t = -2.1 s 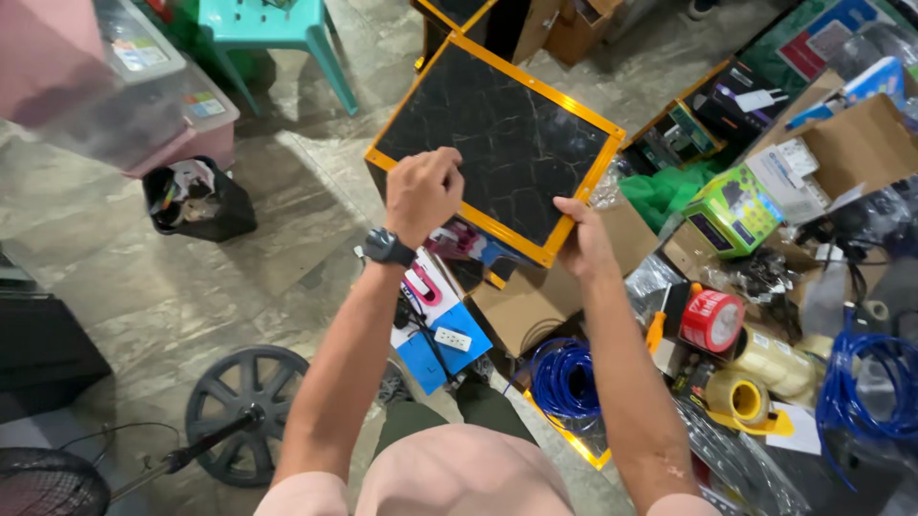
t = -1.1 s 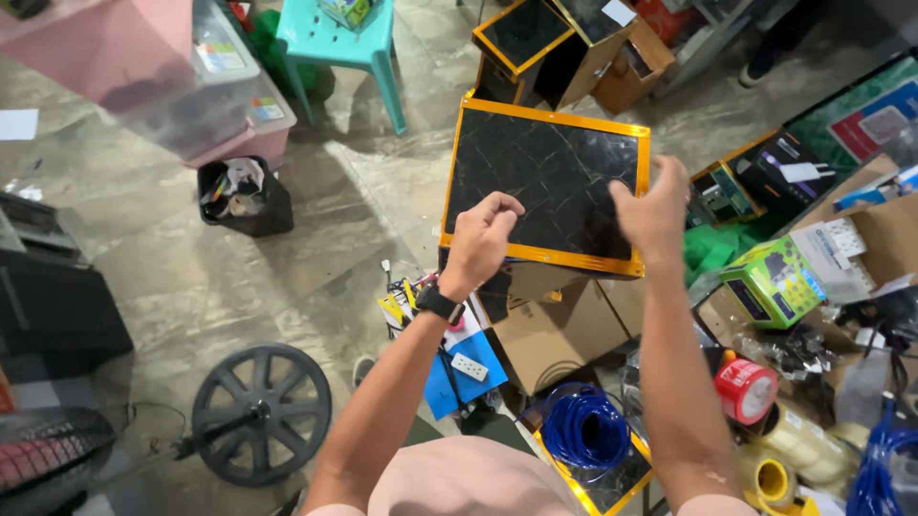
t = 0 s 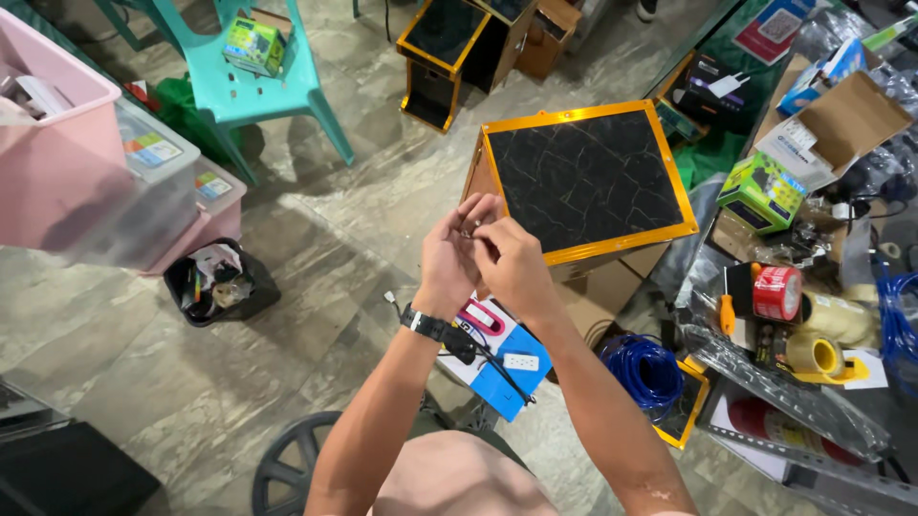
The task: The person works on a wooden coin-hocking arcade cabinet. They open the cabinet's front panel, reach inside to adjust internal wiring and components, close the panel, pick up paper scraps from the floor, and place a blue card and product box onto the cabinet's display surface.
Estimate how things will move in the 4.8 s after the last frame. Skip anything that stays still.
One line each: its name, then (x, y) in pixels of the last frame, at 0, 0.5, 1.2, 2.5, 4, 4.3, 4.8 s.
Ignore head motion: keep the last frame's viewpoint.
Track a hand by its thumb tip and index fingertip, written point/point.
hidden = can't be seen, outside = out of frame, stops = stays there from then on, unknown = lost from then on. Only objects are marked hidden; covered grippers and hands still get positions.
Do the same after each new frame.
black wooden cabinet with gold trim and plywood door: (581, 189) (581, 189) (581, 189) (581, 189) (593, 212) (591, 209) (592, 203)
left hand: (451, 213)/(477, 199) (457, 200)/(464, 198) (492, 280)/(500, 273) (489, 270)/(485, 270) (483, 259)/(480, 267) (420, 211)/(425, 217) (476, 230)/(478, 225)
right hand: (479, 238)/(478, 229) (542, 195)/(538, 198) (481, 289)/(477, 293) (537, 314)/(550, 318) (505, 312)/(504, 311) (490, 322)/(508, 326) (486, 257)/(490, 262)

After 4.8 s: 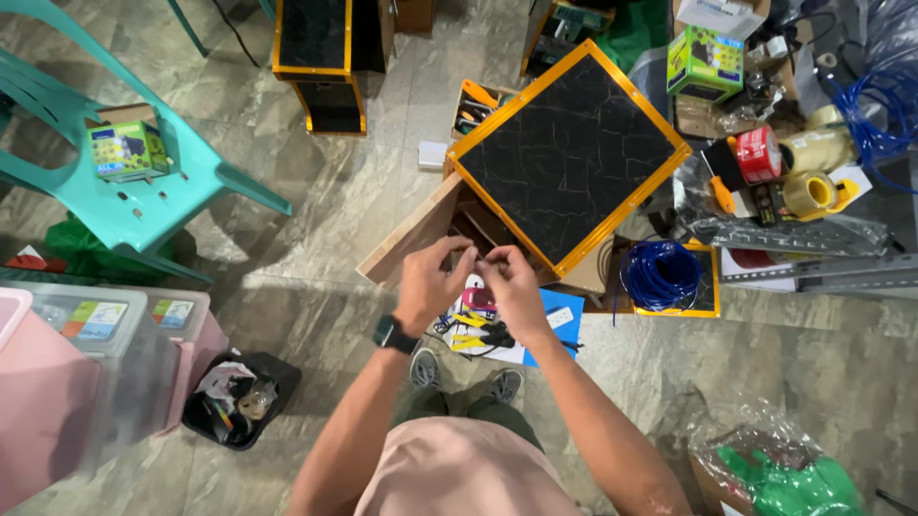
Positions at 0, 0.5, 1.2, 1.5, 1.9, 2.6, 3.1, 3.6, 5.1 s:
black wooden cabinet with gold trim and plywood door: (559, 169) (559, 169) (558, 164) (561, 166) (568, 183) (553, 196) (556, 198) (558, 195) (567, 209)
left hand: (465, 249)/(463, 243) (453, 204)/(438, 187) (443, 177)/(466, 145) (454, 182)/(480, 157) (531, 117)/(550, 104) (536, 104)/(552, 92) (546, 80)/(562, 70) (549, 85)/(566, 68) (538, 224)/(538, 224)
right hand: (482, 265)/(487, 265) (538, 227)/(517, 249) (509, 245)/(538, 184) (527, 251)/(542, 195) (618, 198)/(608, 148) (626, 161)/(641, 118) (578, 209)/(571, 204) (567, 214)/(562, 212) (597, 143)/(607, 135)

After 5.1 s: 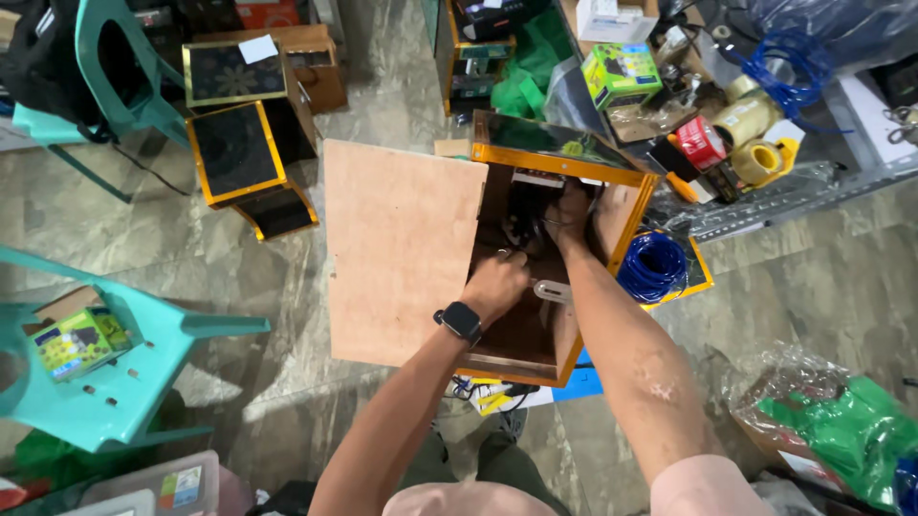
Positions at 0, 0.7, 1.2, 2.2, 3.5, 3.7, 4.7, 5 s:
right hand: (547, 181)/(552, 169) (541, 170)/(541, 164) (545, 170)/(543, 167) (535, 172)/(536, 178) (532, 169)/(533, 167) (533, 169)/(536, 164) (537, 167)/(536, 164) (541, 170)/(538, 163)

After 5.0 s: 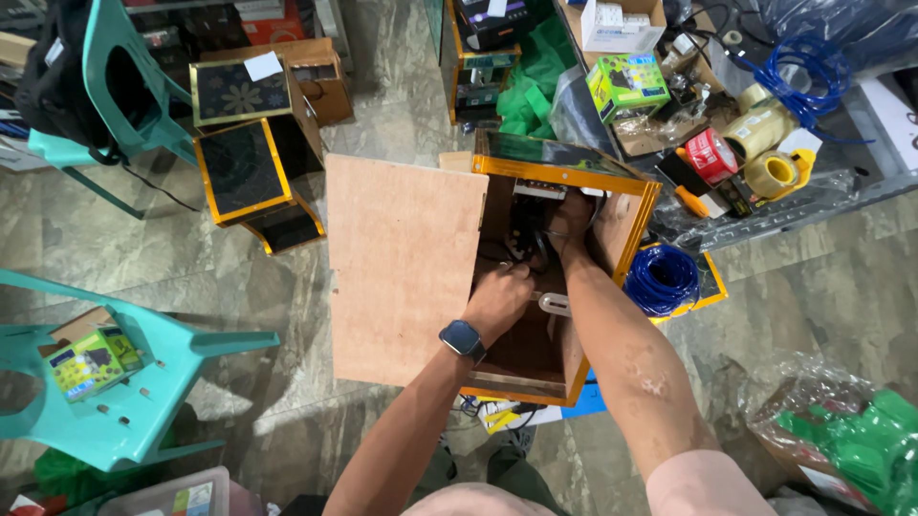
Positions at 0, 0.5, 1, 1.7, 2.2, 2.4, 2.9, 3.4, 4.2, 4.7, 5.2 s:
black wooden cabinet with gold trim and plywood door: (548, 269) (546, 269) (537, 258) (529, 260) (526, 265) (526, 269) (639, 293) (897, 395) outside outside outside
left hand: (523, 291)/(525, 293) (524, 290)/(526, 291) (521, 268)/(523, 270) (513, 270)/(516, 270) (513, 277)/(513, 273) (506, 283)/(510, 280) (622, 294)/(625, 294) (884, 390)/(893, 389) outside outside outside
right hand: (549, 182)/(546, 175) (548, 188)/(545, 179) (540, 225)/(539, 212) (574, 272)/(577, 265) (565, 244)/(580, 247) (574, 253)/(579, 250) (719, 300)/(720, 302) outside outside outside outside

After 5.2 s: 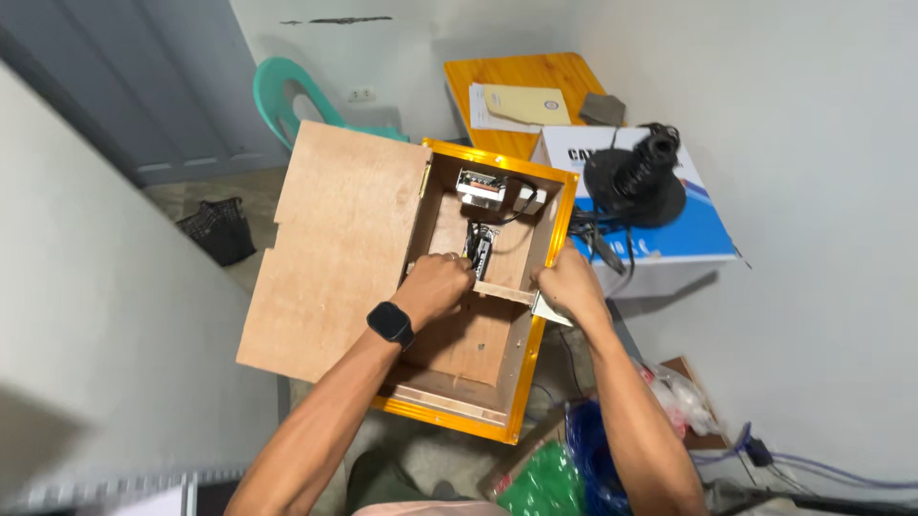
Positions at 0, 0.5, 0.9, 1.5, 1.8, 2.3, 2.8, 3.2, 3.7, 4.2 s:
black wooden cabinet with gold trim and plywood door: (476, 287) (473, 164) (519, 126) (552, 119) (549, 122) (540, 94) (542, 89) (540, 83) stops
left hand: (452, 292)/(457, 286) (456, 162)/(458, 159) (505, 125)/(507, 125) (544, 110)/(549, 111) (562, 58)/(561, 65) outside/(603, 4) outside outside/(599, 7) outside outside
right hand: (537, 271)/(546, 248) (521, 164)/(540, 155) (558, 130)/(577, 130) (601, 138)/(624, 132) (589, 134)/(640, 124) (587, 132)/(623, 121) (588, 113)/(627, 101) (585, 83)/(613, 75) outside outside

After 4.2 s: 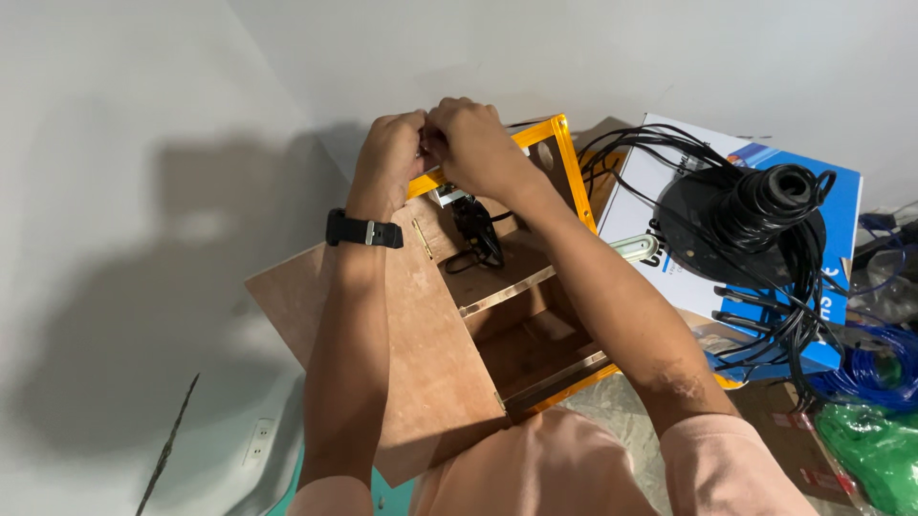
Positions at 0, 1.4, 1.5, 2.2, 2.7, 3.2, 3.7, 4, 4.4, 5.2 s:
black wooden cabinet with gold trim and plywood door: (509, 272) (501, 269) (500, 268) (494, 268) stops
left hand: (421, 108)/(433, 127) (424, 128)/(433, 118) (423, 127)/(433, 117) (421, 128)/(432, 119) stops
right hand: (436, 142)/(435, 139) (459, 187)/(460, 170) (454, 182)/(453, 166) (437, 178)/(429, 163) (433, 186)/(431, 163) (430, 195)/(430, 171) (428, 192)/(423, 170) (431, 192)/(424, 172) (432, 190)/(423, 174) (453, 237)/(445, 203)

